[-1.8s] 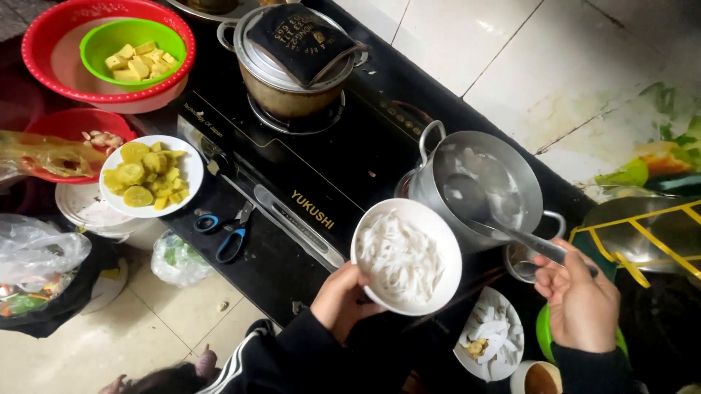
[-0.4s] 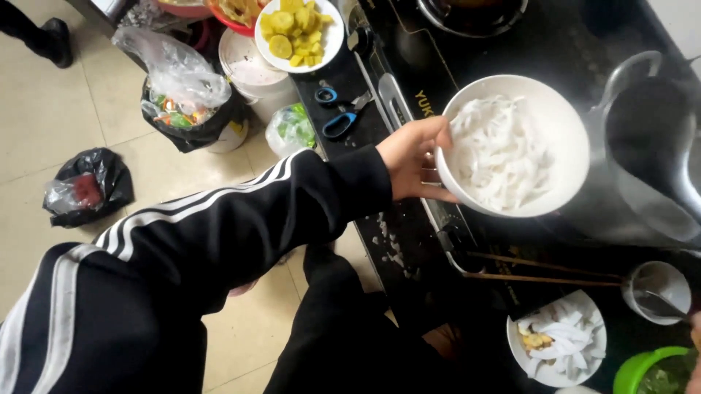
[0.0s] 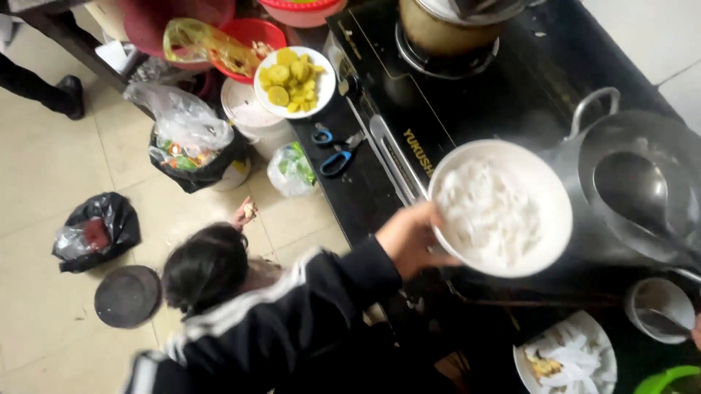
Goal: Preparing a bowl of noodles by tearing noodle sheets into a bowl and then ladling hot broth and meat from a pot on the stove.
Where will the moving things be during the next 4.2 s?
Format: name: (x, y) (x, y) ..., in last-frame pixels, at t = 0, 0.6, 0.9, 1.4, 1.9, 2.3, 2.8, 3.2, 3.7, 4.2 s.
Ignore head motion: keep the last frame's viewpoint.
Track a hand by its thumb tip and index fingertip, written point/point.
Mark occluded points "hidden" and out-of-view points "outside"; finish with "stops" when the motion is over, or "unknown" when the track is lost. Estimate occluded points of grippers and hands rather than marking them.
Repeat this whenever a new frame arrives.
white bowl of noodles: (499, 208) (483, 224) (480, 224) (483, 232) (493, 234) (515, 221) (523, 223) (521, 221) stops
metal ladle: hidden (653, 245) (639, 236) (637, 242) (641, 241) (672, 244) (638, 245) (677, 235) (654, 244) (664, 247)
left hand: (448, 219)/(460, 218) (429, 234)/(448, 225) (429, 232)/(455, 223) (433, 240)/(457, 232) (443, 242)/(465, 233) (466, 229)/(490, 219) (479, 224)/(497, 220) (474, 227)/(488, 222) (475, 224)/(493, 217) (479, 222)/(497, 213)

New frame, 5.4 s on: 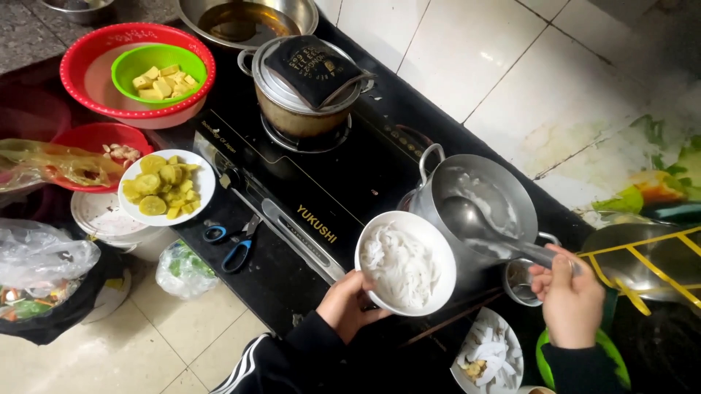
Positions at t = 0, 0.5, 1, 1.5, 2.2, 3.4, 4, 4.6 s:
white bowl of noodles: (405, 264) (406, 263) (408, 260) (406, 261) (385, 259) (385, 248) (388, 250) (382, 252)
metal ladle: (502, 240) (500, 251) (505, 252) (457, 275) (439, 276) (439, 275) (473, 257) (439, 282)
left hand: (375, 285)/(386, 270) (375, 285)/(387, 273) (379, 278)/(392, 264) (374, 280)/(385, 267) (354, 281)/(364, 264) (360, 268)/(369, 243) (363, 266)/(373, 239) (353, 269)/(366, 249)
right hand: (560, 258)/(549, 249) (558, 263)/(546, 259) (588, 272)/(571, 265) (506, 324)/(488, 302) (509, 334)/(486, 307) (486, 298)/(464, 286) (521, 325)/(508, 295) (494, 306)/(470, 297)

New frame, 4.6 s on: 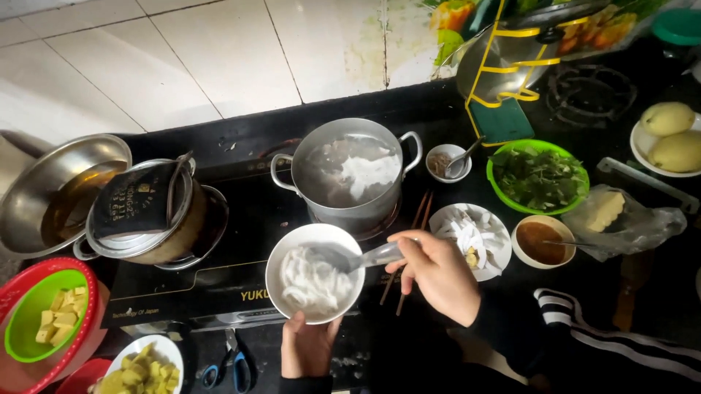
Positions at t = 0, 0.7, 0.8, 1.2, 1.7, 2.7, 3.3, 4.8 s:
metal ladle: (356, 262) (340, 237) (344, 243) (363, 257) (346, 240) (358, 256) (338, 250) (366, 176)
right hand: (402, 239)/(389, 245) (396, 256)/(373, 251) (397, 253)/(380, 240) (405, 234)/(392, 240) (411, 232)/(393, 227) (413, 242)/(398, 240) (420, 275)/(387, 266) (434, 203)/(405, 186)

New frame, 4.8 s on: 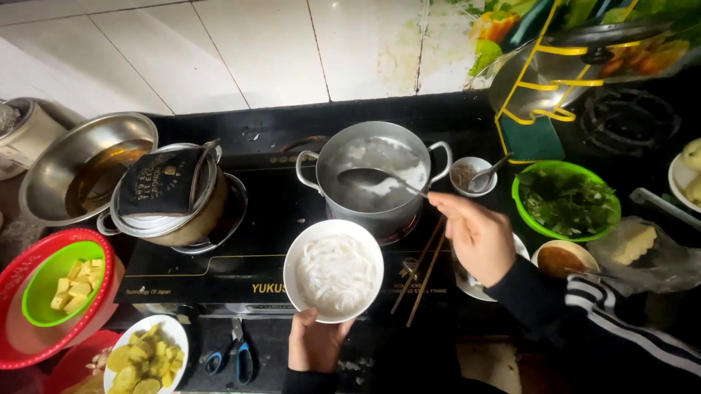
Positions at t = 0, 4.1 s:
white bowl of noodles: (333, 271) (352, 300)
metal ladle: (394, 180) (403, 238)
left hand: (316, 308)/(319, 270) (302, 342)/(310, 312)
right hand: (461, 214)/(433, 194) (540, 318)/(515, 289)

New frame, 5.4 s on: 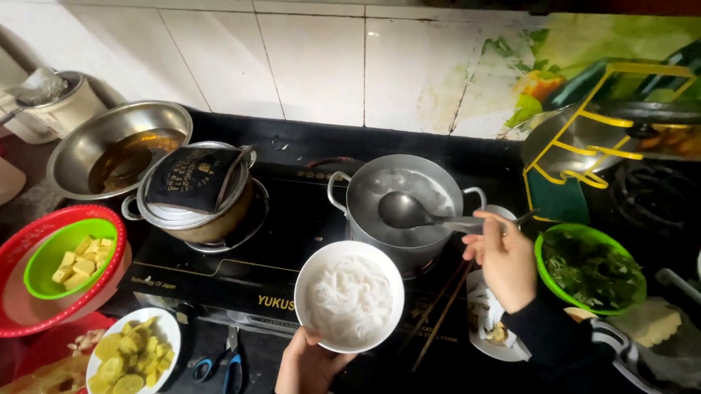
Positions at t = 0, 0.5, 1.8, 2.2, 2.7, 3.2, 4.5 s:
metal ladle: (438, 220) (434, 221) (411, 247) (441, 215) (433, 221) (430, 227) (453, 206)
right hand: (489, 219)/(473, 217) (485, 218)/(469, 218) (484, 262)/(461, 252) (497, 216)/(481, 212) (488, 215)/(476, 214) (492, 219)/(477, 219) (508, 204)/(494, 201)

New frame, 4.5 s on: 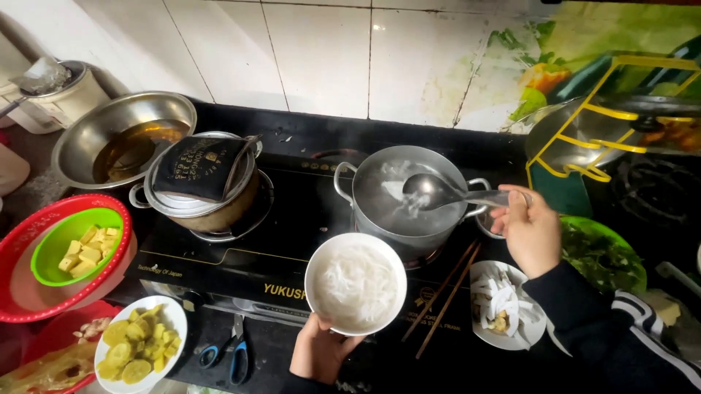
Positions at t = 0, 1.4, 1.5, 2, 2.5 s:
metal ladle: (460, 196) (446, 203) (441, 211) (399, 228) (392, 280)
left hand: (334, 318)/(340, 287) (339, 316)/(345, 284) (340, 314)/(348, 285) (333, 316)/(338, 282) (320, 325)/(328, 293)
right hand: (515, 193)/(501, 191) (520, 174)/(502, 182) (515, 178)/(497, 187) (473, 246)/(452, 236) (443, 270)/(426, 268)

